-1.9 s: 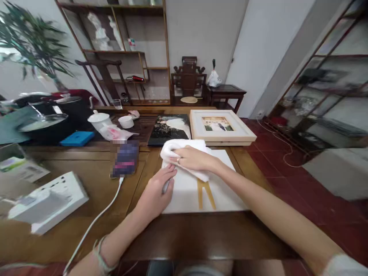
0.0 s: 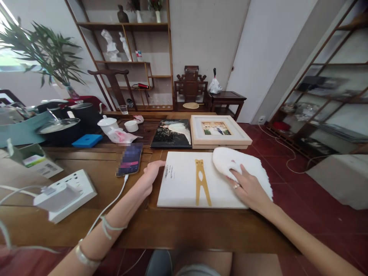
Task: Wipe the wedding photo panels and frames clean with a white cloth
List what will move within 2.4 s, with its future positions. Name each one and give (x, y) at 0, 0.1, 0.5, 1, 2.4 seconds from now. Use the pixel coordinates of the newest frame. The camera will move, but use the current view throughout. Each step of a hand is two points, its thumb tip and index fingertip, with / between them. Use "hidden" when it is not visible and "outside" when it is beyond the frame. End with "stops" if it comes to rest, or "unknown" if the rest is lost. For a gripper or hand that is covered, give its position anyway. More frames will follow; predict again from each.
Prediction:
white fluffy cloth: (243, 170) (243, 170) (222, 181) (296, 211) (231, 196)
white wedding photo panel: hidden hidden (189, 184) (262, 155) (174, 119)
right hand: (232, 178)/(224, 173) (231, 178)/(224, 173) (212, 211)/(209, 207) (263, 179)/(267, 169) (192, 135)/(177, 123)

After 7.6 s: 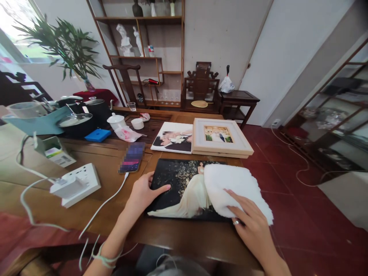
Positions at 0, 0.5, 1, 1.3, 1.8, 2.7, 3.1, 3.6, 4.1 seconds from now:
white fluffy cloth: (235, 189) (234, 183) (222, 175) (223, 174) (223, 174) (218, 168) (222, 209) (221, 170) (222, 192)
left hand: (169, 185)/(159, 175) (171, 187)/(172, 171) stops
right hand: (239, 214)/(225, 210) (247, 207)/(235, 203) (217, 194)/(208, 190) (215, 193)/(208, 189) (215, 192)/(208, 187) (216, 184)/(203, 178) (228, 247)/(212, 243) (215, 183)/(206, 177) (222, 217)/(211, 213)

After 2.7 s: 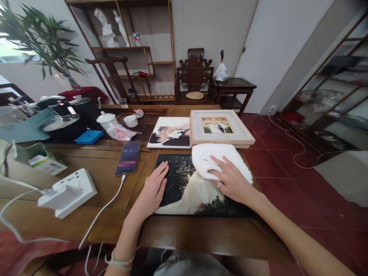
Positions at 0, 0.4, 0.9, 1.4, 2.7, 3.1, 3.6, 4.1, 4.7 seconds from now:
white fluffy cloth: (220, 162) (227, 204) (222, 164) (225, 186) (218, 178) (218, 175) (219, 169) (222, 171) (219, 184)
dark wedding photo panel: (200, 186) (195, 181) (200, 183) (194, 181) (190, 182) (190, 180) (194, 181) (196, 182) (189, 179)
right hand: (218, 179)/(205, 174) (236, 243)/(219, 240) (217, 178)/(207, 172) (228, 212)/(215, 209) (216, 201)/(207, 198) (216, 198)/(206, 196) (214, 188)/(203, 184) (219, 190)/(208, 186) (220, 211)/(206, 208)

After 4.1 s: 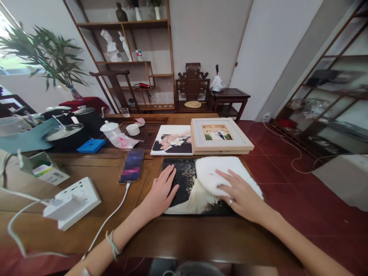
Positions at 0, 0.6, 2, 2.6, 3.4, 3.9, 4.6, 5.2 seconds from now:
white fluffy cloth: (227, 176) (224, 189) (230, 204) (227, 180) (214, 181) (203, 166) (219, 170) (213, 202)
dark wedding photo panel: (201, 187) (194, 185) (198, 183) (202, 187) (200, 186) (203, 187) (202, 187) (201, 177)
right hand: (225, 195)/(214, 191) (227, 216)/(214, 214) (236, 241)/(222, 240) (225, 200)/(213, 197) (208, 203)/(193, 196) (194, 182)/(184, 176) (211, 185)/(200, 178) (213, 240)/(198, 236)

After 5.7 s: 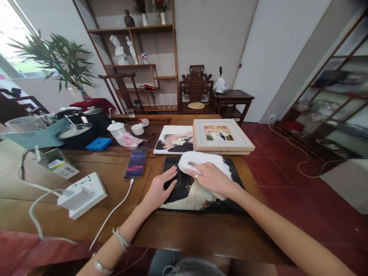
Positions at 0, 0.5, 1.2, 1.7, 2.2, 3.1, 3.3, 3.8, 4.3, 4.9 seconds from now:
white fluffy cloth: (205, 166) (210, 166) (228, 188) (231, 190) (227, 166) (222, 170) (219, 204) (212, 165) (210, 189) (208, 200)
dark wedding photo panel: (202, 185) (203, 184) (198, 182) (199, 182) (200, 183) (201, 184) (201, 172) (203, 184) (204, 176) (206, 174)
right hand: (190, 170)/(186, 171) (199, 176)/(192, 171) (229, 215)/(216, 212) (230, 217)/(218, 215) (220, 179)/(213, 175) (216, 189)/(205, 185) (221, 238)/(212, 239) (201, 180)/(195, 175) (207, 220)/(195, 214) (199, 236)/(192, 231)

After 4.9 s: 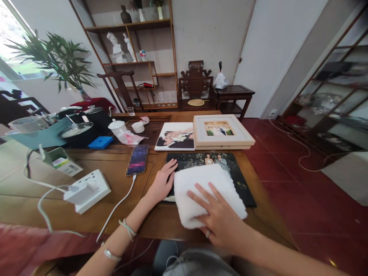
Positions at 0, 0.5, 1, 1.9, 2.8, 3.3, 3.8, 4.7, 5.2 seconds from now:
white fluffy cloth: (208, 192) (205, 163) (209, 192) (216, 191) (210, 196) (223, 171) (184, 156) (227, 197) (225, 161)
dark wedding photo panel: (206, 169) (205, 181) (205, 169) (204, 169) (204, 168) (201, 179) (204, 182) stops
right hand: (200, 227)/(194, 222) (194, 179)/(187, 172) (210, 225)/(197, 220) (216, 217)/(202, 215) (208, 231)/(195, 227) (212, 179)/(204, 174) (173, 164)/(169, 166) (233, 231)/(218, 230) (219, 176)/(212, 174)

